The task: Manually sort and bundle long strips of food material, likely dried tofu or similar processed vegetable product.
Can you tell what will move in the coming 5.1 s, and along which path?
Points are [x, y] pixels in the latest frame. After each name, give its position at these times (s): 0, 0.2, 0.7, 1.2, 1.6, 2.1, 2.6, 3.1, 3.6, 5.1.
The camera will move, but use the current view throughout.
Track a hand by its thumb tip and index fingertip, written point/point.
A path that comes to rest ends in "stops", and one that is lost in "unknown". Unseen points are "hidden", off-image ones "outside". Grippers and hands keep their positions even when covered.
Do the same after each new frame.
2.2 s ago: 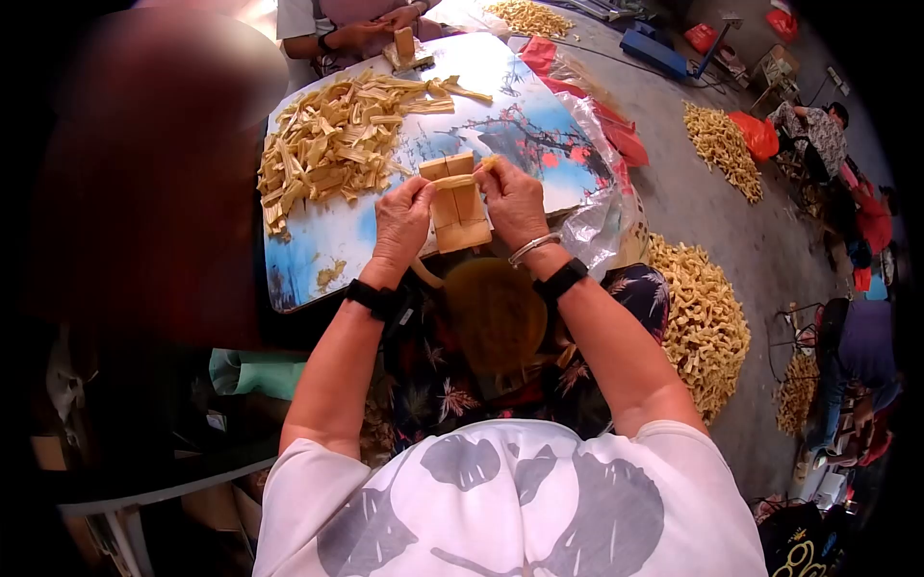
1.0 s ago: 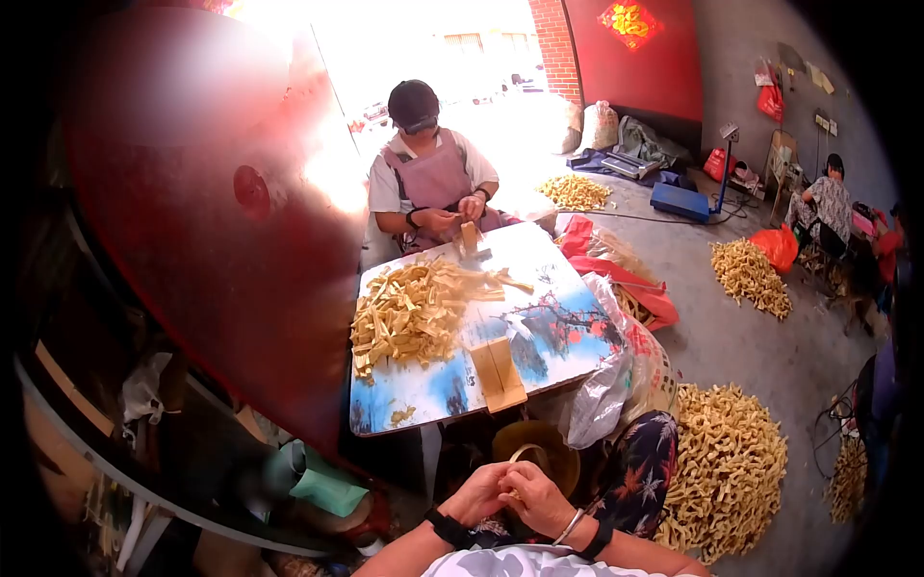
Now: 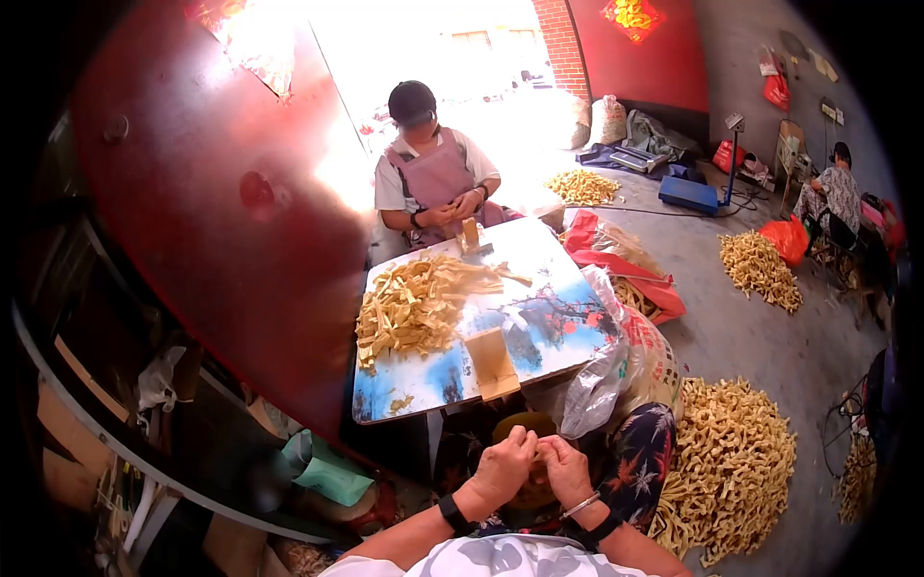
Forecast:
short yellow tofu skin strip: [537, 459] [534, 464] [525, 447] [506, 426] [512, 437] [529, 451] [507, 438] [484, 350] [491, 392] [519, 453]
left hand: [528, 455]/[537, 435] [527, 458]/[537, 443] [519, 453]/[519, 447] [511, 439]/[516, 434] [510, 442]/[520, 437] [518, 459]/[520, 466] [492, 442]/[496, 450] [473, 352]/[471, 353] [485, 395]/[493, 397] [509, 449]/[514, 440]
right hand: [541, 443]/[536, 447] [535, 451]/[526, 452] [527, 449]/[522, 451] [517, 450]/[519, 450] [514, 452]/[525, 453] [531, 425]/[535, 433] [519, 425]/[521, 427] [503, 344]/[506, 340] [500, 399]/[512, 392] [527, 449]/[518, 450]

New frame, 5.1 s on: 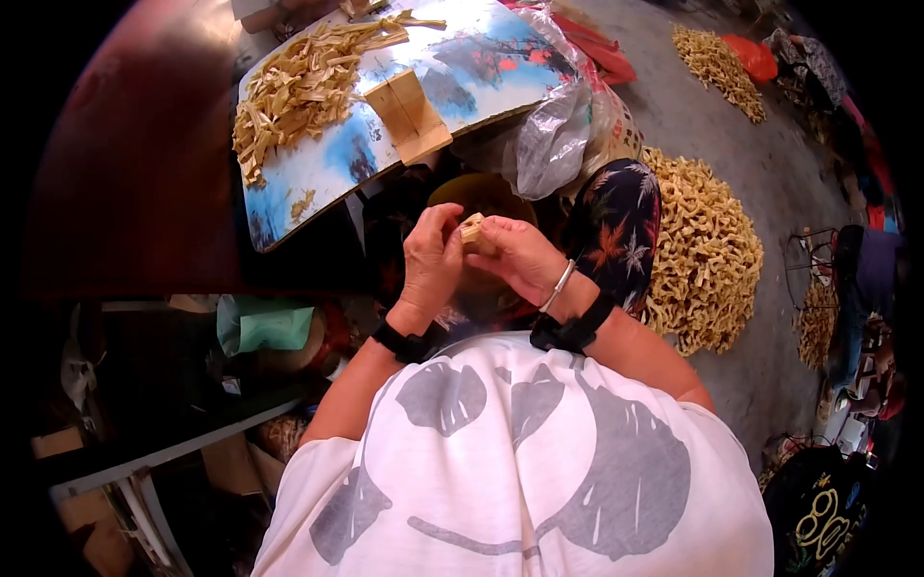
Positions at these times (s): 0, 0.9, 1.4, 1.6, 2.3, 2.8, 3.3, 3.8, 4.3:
short yellow tofu skin strip: [471, 228] [452, 211] [471, 223] [451, 194] [425, 109] [469, 196] hidden hidden hidden
left hand: [457, 226]/[460, 212] [457, 221]/[466, 212] [455, 235]/[462, 253] [437, 207]/[444, 222] [372, 121]/[376, 124] [273, 107]/[262, 96] [436, 257]/[443, 249] [482, 284]/[482, 281] [493, 269]/[497, 265]
right hand: [482, 222]/[469, 225] [466, 213]/[471, 197] [463, 204]/[480, 211] [453, 171]/[458, 181] [430, 101]/[435, 103] [470, 193]/[468, 190] [702, 219]/[690, 214] [616, 293]/[611, 292] [654, 265]/[652, 272]

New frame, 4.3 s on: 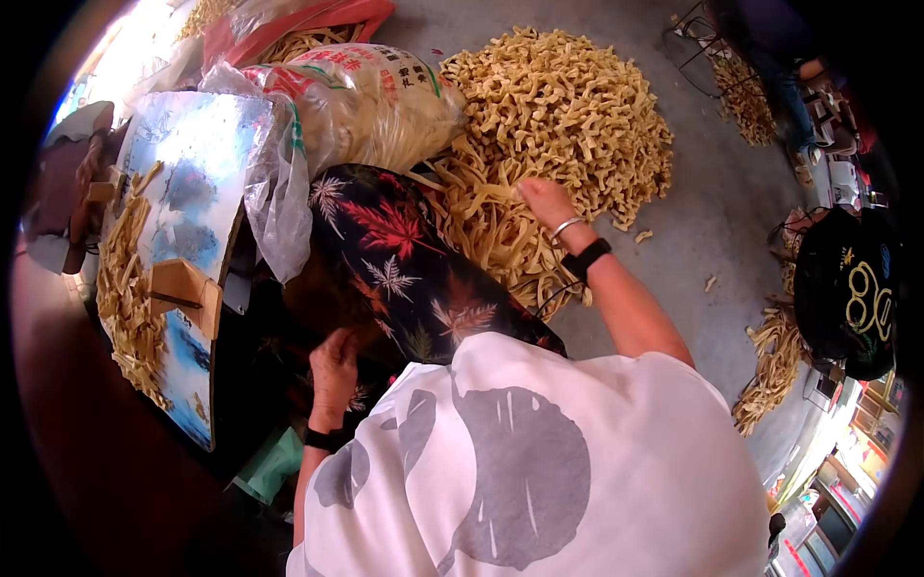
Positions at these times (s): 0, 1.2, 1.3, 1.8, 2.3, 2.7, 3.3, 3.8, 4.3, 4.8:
long yellow tofu skin strip: [511, 198] [521, 155] [517, 152] [64, 385] [106, 521] [329, 299] [311, 321] [245, 337] [297, 348] [254, 293]
left hand: [352, 340]/[353, 332] [477, 110]/[560, 95] [496, 80]/[653, 88] [163, 381]/[50, 273] [76, 499]/[61, 460] [285, 336]/[280, 320] [290, 350]/[292, 342] [205, 377]/[213, 365] [306, 404]/[310, 399] [300, 361]/[292, 345]
right hand: [516, 186]/[522, 193] [546, 181]/[528, 136] [494, 221]/[480, 180] unknown

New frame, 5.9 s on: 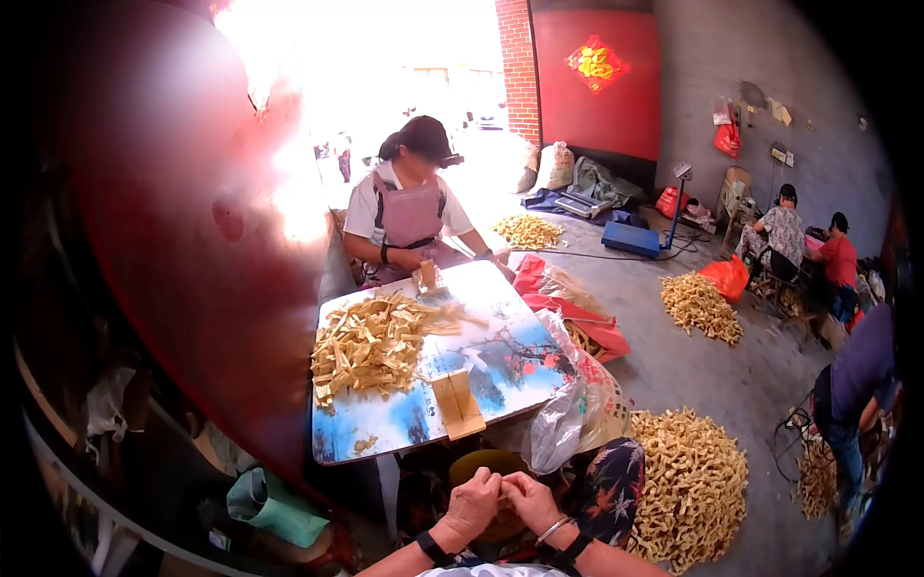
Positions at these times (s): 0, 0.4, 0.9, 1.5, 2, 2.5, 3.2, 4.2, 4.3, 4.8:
long yellow tofu skin strip: [501, 490] [501, 490] [495, 476] [503, 484] [497, 481] [485, 480] [444, 390] [486, 479] [490, 493] [494, 488]
left hand: [496, 490]/[500, 478] [491, 484]/[494, 476] [483, 474]/[487, 472] [501, 483]/[504, 473] [489, 485]/[490, 488] [474, 484]/[477, 493] [440, 390]/[441, 395] [489, 498]/[493, 497] [487, 501]/[488, 498] [492, 494]/[496, 479]
right hand: [504, 484]/[504, 484] [507, 484]/[497, 486] [505, 487]/[508, 485] [506, 467]/[497, 466] [500, 465]/[497, 473] [492, 466]/[492, 469] [469, 386]/[474, 386] [486, 499]/[483, 496] [496, 484]/[496, 482] [495, 489]/[494, 488]

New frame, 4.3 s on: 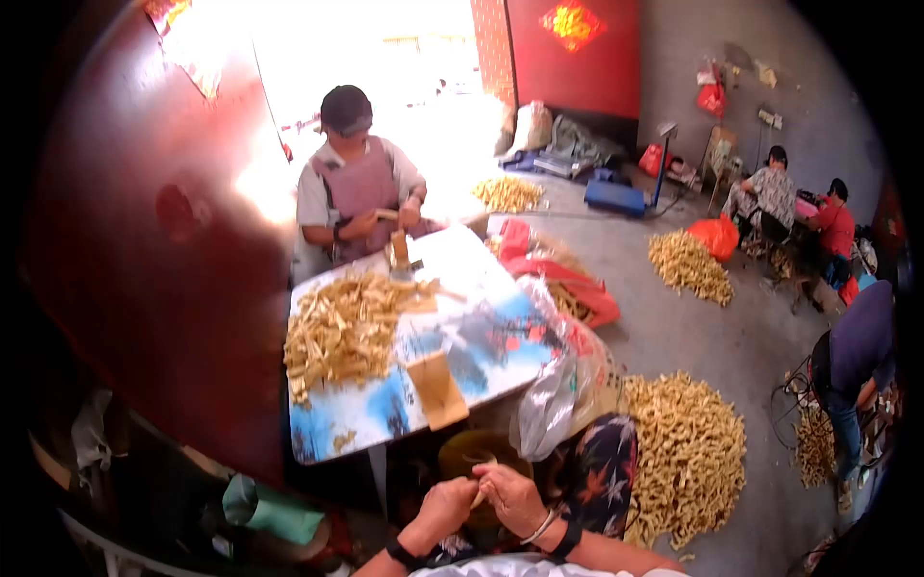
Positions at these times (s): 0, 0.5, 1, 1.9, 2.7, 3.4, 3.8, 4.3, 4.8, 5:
long yellow tofu skin strip: [478, 488] [482, 481] [480, 470] [476, 469] [437, 393] [442, 395] [433, 375] [424, 452] [468, 478] [474, 489]
left hand: [476, 493]/[477, 490] [480, 488]/[483, 472] [481, 481]/[485, 480] [474, 482]/[477, 474] [424, 399]/[426, 401] [428, 394]/[428, 401] [422, 380]/[424, 386] [425, 429]/[431, 429] [453, 476]/[465, 487] [472, 478]/[482, 482]
right hand: [483, 480]/[483, 477] [483, 483]/[482, 480] [482, 476]/[484, 473] [475, 457]/[478, 454] [449, 379]/[451, 386] [457, 387]/[462, 385] [447, 365]/[454, 362] [470, 435]/[473, 426] [469, 476]/[470, 468] [480, 489]/[480, 483]

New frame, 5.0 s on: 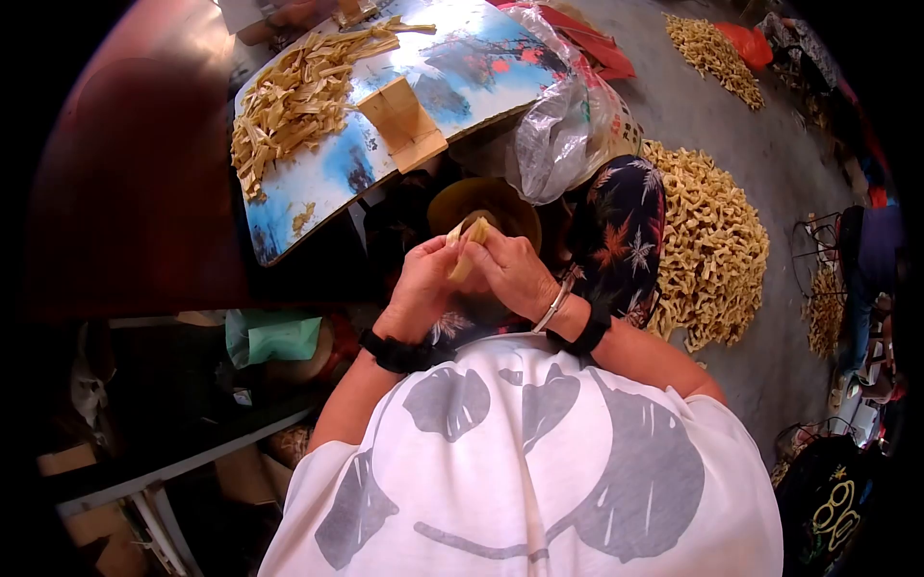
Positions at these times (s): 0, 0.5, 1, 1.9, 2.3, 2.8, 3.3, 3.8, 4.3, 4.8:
long yellow tofu skin strip: [462, 245] [480, 244] [484, 239] [482, 224] [469, 221] [476, 232] [465, 216] [446, 211] [387, 110] [389, 178]
left hand: [459, 231]/[474, 236] [469, 247]/[480, 219] [480, 240]/[473, 246] [465, 216]/[466, 221] [467, 222]/[473, 210] [465, 239]/[468, 231] [453, 235]/[461, 230] [434, 217]/[441, 223] [373, 117]/[375, 119] [388, 153]/[396, 143]
right hand: [469, 243]/[470, 236] [470, 223]/[469, 237] [493, 234]/[486, 249] [499, 230]/[501, 240] [485, 242]/[481, 238] [479, 205]/[484, 216] [455, 226]/[461, 221] [448, 182]/[456, 182] [412, 90]/[420, 90] [442, 155]/[449, 148]

